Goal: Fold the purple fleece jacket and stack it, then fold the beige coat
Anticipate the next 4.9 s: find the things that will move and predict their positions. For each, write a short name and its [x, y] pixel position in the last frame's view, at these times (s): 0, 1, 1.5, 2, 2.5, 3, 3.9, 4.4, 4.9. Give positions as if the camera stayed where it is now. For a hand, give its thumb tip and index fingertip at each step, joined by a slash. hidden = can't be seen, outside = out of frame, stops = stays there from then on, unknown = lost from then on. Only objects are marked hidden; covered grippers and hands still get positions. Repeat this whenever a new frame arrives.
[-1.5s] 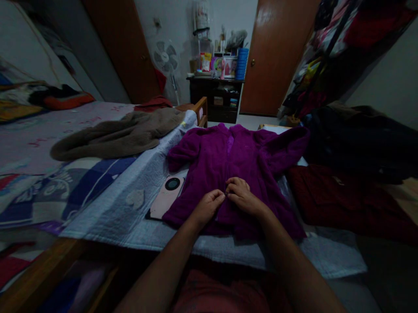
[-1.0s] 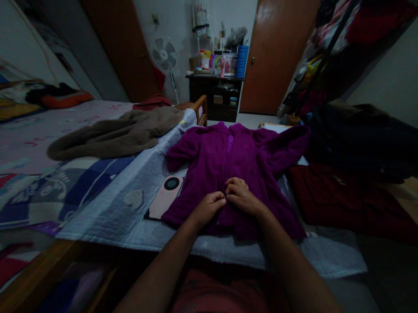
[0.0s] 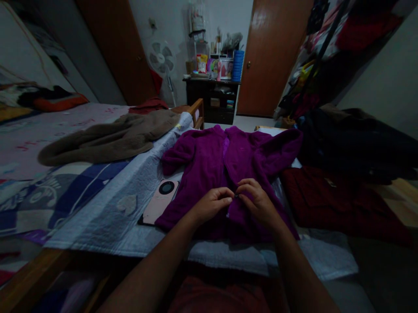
left hand: [235, 201]/[235, 200] [252, 208]/[248, 199] [247, 208]/[245, 201] [244, 211]/[244, 205] [243, 213]/[244, 206] [243, 210]/[243, 205] [244, 209]/[240, 197] [243, 209]/[241, 195] [244, 201]/[244, 185]
right hand: [240, 194]/[235, 194] [255, 199]/[250, 197] [251, 202]/[248, 201] [249, 203]/[246, 203] [249, 200]/[248, 203] [250, 206]/[249, 207] [244, 201]/[245, 198] [242, 199]/[242, 198] [244, 196]/[244, 195]

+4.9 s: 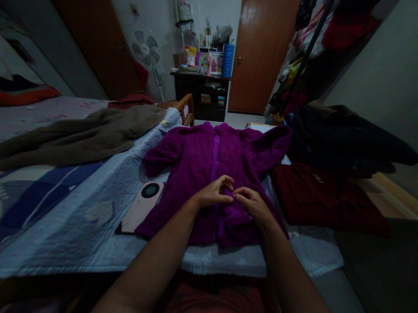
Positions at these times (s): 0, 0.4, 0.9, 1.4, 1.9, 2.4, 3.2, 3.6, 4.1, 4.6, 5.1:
left hand: [234, 202]/[234, 185] [234, 199]/[233, 184] [233, 199]/[232, 185] [233, 200]/[233, 187] [234, 207]/[238, 185] [231, 205]/[237, 181] [239, 188]/[237, 190] [237, 184]/[237, 181] [240, 183]/[240, 180] [239, 182]/[239, 178] [239, 184]/[237, 183]
right hand: [234, 196]/[234, 195] [236, 196]/[237, 195] [234, 195]/[237, 195] [234, 197]/[238, 197] [232, 196]/[236, 196] [233, 197]/[235, 198] [240, 193]/[240, 192] [239, 194]/[239, 192] [243, 192]/[244, 191] [239, 197]/[242, 193] [239, 195]/[240, 196]

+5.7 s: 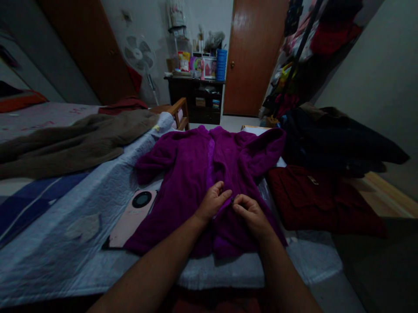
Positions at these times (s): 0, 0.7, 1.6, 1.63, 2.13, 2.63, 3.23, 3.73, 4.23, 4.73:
left hand: [234, 191]/[229, 191] [235, 194]/[232, 190] [234, 192]/[229, 191] [234, 192]/[230, 190] [233, 190]/[230, 187] [226, 185]/[222, 184] [227, 189]/[218, 183] [200, 245]/[201, 242] [197, 251]/[202, 245] [191, 223]/[198, 215]
right hand: [234, 206]/[237, 209] [236, 201]/[237, 200] [234, 201]/[236, 201] [235, 201]/[236, 201] [234, 202]/[235, 203] [234, 209]/[237, 211] [235, 211]/[237, 210] [228, 208]/[229, 207] [223, 211]/[225, 213] [216, 215]/[217, 215]

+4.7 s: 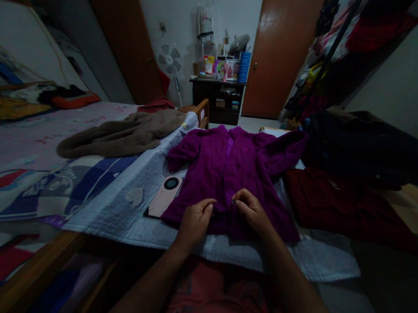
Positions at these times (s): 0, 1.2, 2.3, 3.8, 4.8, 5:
left hand: [213, 204]/[218, 200] [227, 198]/[225, 197] [227, 199]/[226, 200] [224, 206]/[225, 214] [227, 199]/[226, 206] [226, 200]/[225, 209]
right hand: [235, 201]/[235, 202] [232, 205]/[233, 205] [231, 208]/[232, 209] [232, 208]/[231, 210] [232, 209]/[229, 210] [231, 210]/[227, 209]

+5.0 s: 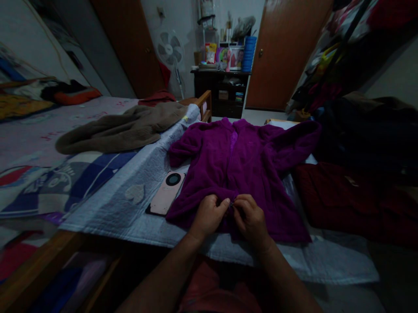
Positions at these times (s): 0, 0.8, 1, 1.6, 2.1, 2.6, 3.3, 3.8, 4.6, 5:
left hand: [230, 198]/[229, 207] [230, 200]/[229, 214] [230, 201]/[227, 213] [231, 206]/[231, 217] [234, 208]/[236, 215] [235, 209]/[236, 214] [233, 210]/[232, 220] [235, 216]/[234, 224] [232, 223]/[231, 232] [231, 219]/[229, 228]
right hand: [236, 209]/[232, 207] [237, 209]/[234, 208] [231, 215]/[232, 206] [233, 213]/[235, 207] [240, 210]/[238, 213] [241, 210]/[237, 211] [241, 206]/[237, 207] [239, 212]/[235, 212] [233, 212]/[231, 217] [234, 207]/[233, 212]

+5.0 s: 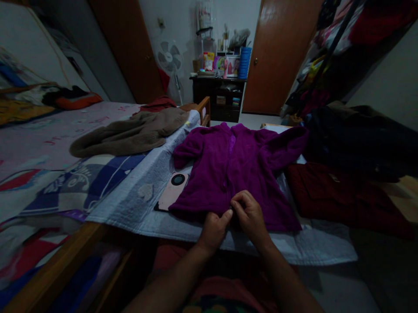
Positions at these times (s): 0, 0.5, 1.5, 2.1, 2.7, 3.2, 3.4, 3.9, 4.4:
left hand: [232, 211]/[231, 219] [235, 217]/[233, 226] [235, 250]/[231, 254] [235, 205]/[244, 190] [233, 206]/[244, 191] [237, 205]/[246, 191] [238, 204]/[245, 192] [237, 152]/[232, 143] [238, 160]/[233, 148]
right hand: [235, 200]/[234, 205] [240, 187]/[239, 190] [237, 169]/[237, 170] [237, 170]/[236, 171] [237, 156]/[236, 157] [237, 148]/[235, 148] [237, 145]/[236, 145] [236, 146]/[235, 147] [236, 142]/[235, 142]

